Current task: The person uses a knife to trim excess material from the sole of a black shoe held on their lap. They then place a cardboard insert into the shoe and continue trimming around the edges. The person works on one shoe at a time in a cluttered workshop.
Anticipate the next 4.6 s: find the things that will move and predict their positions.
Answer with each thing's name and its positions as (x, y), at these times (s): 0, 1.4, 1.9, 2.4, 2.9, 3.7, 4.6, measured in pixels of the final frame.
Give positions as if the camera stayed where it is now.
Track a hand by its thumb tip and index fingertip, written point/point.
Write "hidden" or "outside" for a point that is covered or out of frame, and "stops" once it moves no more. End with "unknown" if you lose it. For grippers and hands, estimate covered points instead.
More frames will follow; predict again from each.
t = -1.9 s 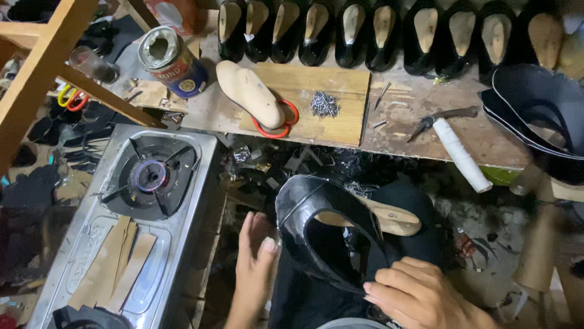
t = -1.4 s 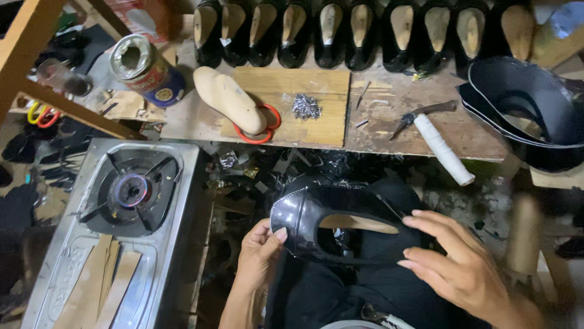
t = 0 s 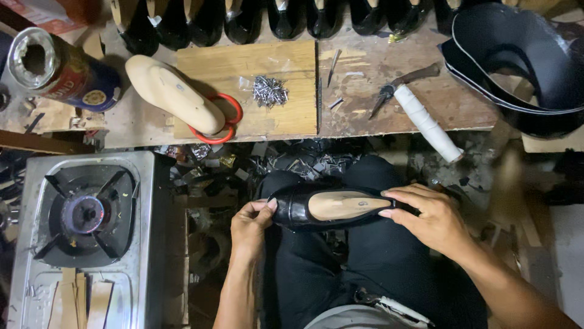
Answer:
black leather shoe upper: (328, 207) (330, 208) (329, 208) (327, 205) (330, 208) (329, 225) (331, 235)
wooden shoe last with insole: (342, 206) (342, 204) (341, 204) (339, 205) (344, 209) (342, 230) (341, 244)
left hand: (274, 203)/(272, 207) (281, 198)/(274, 207) (278, 202)/(274, 206) (274, 202)/(271, 208) (271, 209)/(270, 213) (270, 232)/(268, 234) (265, 239)/(266, 243)
right hand: (386, 215)/(387, 194) (392, 214)/(389, 192) (388, 213)/(386, 191) (386, 217)/(385, 194) (390, 217)/(389, 195) (397, 234)/(391, 210) (399, 259)/(390, 229)

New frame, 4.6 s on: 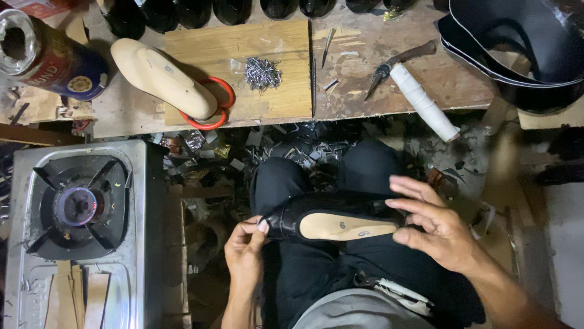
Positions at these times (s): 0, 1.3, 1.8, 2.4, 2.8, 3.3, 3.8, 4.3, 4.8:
black leather shoe upper: (328, 218) (339, 188) (335, 190) (327, 242) (329, 243) (324, 238) (332, 242) (349, 255) (374, 259)
wooden shoe last with insole: (339, 225) (356, 181) (349, 170) (326, 248) (326, 247) (321, 241) (329, 245) (346, 258) (370, 261)
pincers with white-wrapped handles: (394, 290) (394, 290) (394, 290) (394, 290) (394, 290) (380, 281) (380, 274) (413, 245) (427, 279)
left hand: (263, 225)/(264, 228) (287, 207)/(287, 211) (308, 224)/(296, 213) (317, 236)/(317, 215) (319, 229)/(323, 212) (312, 211)/(313, 199) (321, 211)/(318, 198) (344, 234)/(337, 215) (377, 267)/(368, 239)
right hand: (398, 238)/(388, 208) (331, 240)/(326, 227) (339, 222)/(335, 202) (331, 232)/(327, 213) (328, 232)/(325, 214) (384, 292)/(385, 258) (405, 294)/(386, 264) (426, 270)/(420, 255) (438, 290)/(407, 272)

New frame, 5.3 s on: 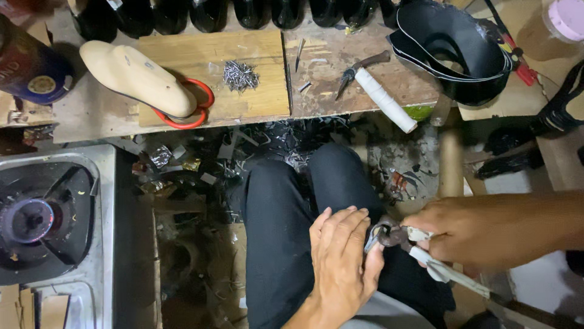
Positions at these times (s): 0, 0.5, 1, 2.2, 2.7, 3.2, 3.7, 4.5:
black leather shoe upper: (372, 238) (382, 241) (387, 243) (328, 222) (325, 222) (331, 229) (321, 232) (317, 226)
wooden shoe last with insole: (370, 239) (319, 239) (320, 239) (326, 227) (323, 228) (330, 233) (319, 238) (314, 230)
pincers with white-wrapped handles: (415, 245) (422, 243) (420, 241) (353, 208) (347, 201) (354, 212) (342, 222) (432, 255)
left hand: (378, 247)/(369, 219) (388, 254)/(379, 224) (392, 258)/(385, 228) (319, 201)/(324, 177) (315, 195)/(323, 176) (324, 194)/(335, 182) (307, 202)/(307, 190) (301, 212)/(302, 183)
right hand: (431, 245)/(412, 231) (437, 244)/(436, 245) (436, 247)/(432, 244) (352, 214)/(357, 217) (347, 211)/(353, 213) (352, 226)/(359, 221) (344, 234)/(352, 237) (366, 230)/(368, 215)

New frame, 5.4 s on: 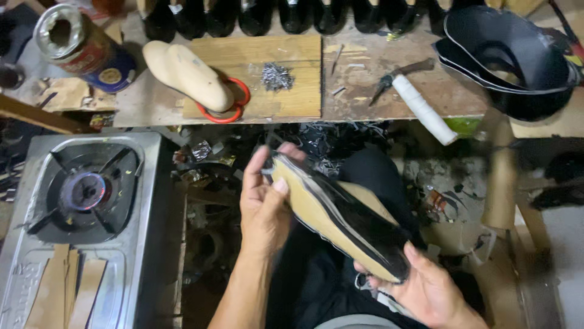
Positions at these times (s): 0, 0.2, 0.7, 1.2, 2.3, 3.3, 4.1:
black leather shoe upper: (345, 218) (339, 205) (326, 209) (324, 210) (321, 215) (343, 262) (353, 272)
wooden shoe last with insole: (339, 221) (351, 198) (332, 210) (331, 217) (326, 220) (346, 293) (356, 308)
left hand: (280, 182)/(274, 152) (280, 194)/(303, 176) (293, 206)/(299, 193) (291, 211)/(299, 204) (281, 214)/(291, 205) (313, 259)/(312, 256) (311, 262)/(377, 270)
right hand: (394, 249)/(372, 238) (380, 248)/(385, 221) (363, 254)/(366, 219) (366, 252)/(375, 231) (360, 257)/(368, 226) (384, 264)/(387, 256) (394, 270)/(386, 275)

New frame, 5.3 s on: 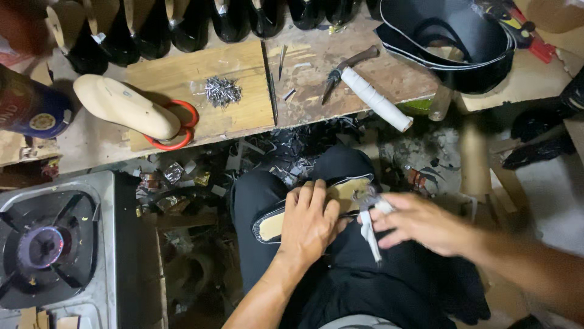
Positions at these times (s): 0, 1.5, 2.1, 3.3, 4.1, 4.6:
black leather shoe upper: (315, 208) (308, 206) (306, 206) (331, 187) (314, 199) (314, 200)
wooden shoe last with insole: (315, 209) (308, 207) (306, 207) hidden (304, 190) (306, 192)
pincers with white-wrapped handles: (371, 215) (400, 194) (383, 193) (395, 212) (317, 266) (307, 253)
left hand: (345, 222)/(333, 201) (338, 214)/(330, 194) (338, 215)/(327, 196) (339, 175)/(321, 156) (282, 253)/(278, 236) (276, 249)/(271, 231)
right hand: (377, 216)/(364, 210) (405, 174)/(388, 177) (377, 187)/(366, 193) (387, 216)/(372, 220) (318, 269)/(307, 260) (312, 259)/(310, 238)

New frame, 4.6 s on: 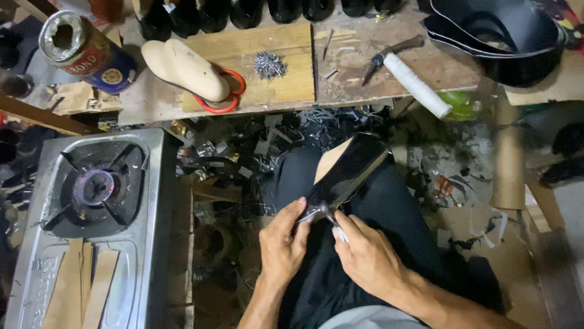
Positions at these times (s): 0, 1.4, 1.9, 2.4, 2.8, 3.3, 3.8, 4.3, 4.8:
black leather shoe upper: (347, 178) (337, 166) (342, 168) (338, 166) (334, 167) (348, 194) (330, 190) (337, 216) (369, 210)
wooden shoe last with insole: (339, 169) (328, 162) (335, 164) (331, 163) (334, 166) (352, 201) (339, 200) (331, 222) (368, 222)
pincers with white-wrapped handles: (335, 226) (335, 212) (338, 207) (341, 209) (324, 207) (427, 176) (388, 245) (390, 233) (395, 199)
left hand: (304, 220)/(302, 202) (306, 203)/(304, 184) (308, 206)/(306, 184) (307, 202)/(305, 181) (303, 211)/(297, 178) (297, 229)/(298, 200) (289, 186)/(300, 176) (301, 199)/(299, 168) (375, 205)/(357, 169)
right hand: (338, 234)/(338, 214) (335, 219)/(332, 199) (343, 224)/(335, 213) (352, 222)/(339, 194) (326, 218)/(331, 211) (425, 157)/(419, 165) (380, 239)/(384, 213) (387, 231)/(381, 234) (407, 213)/(383, 190)

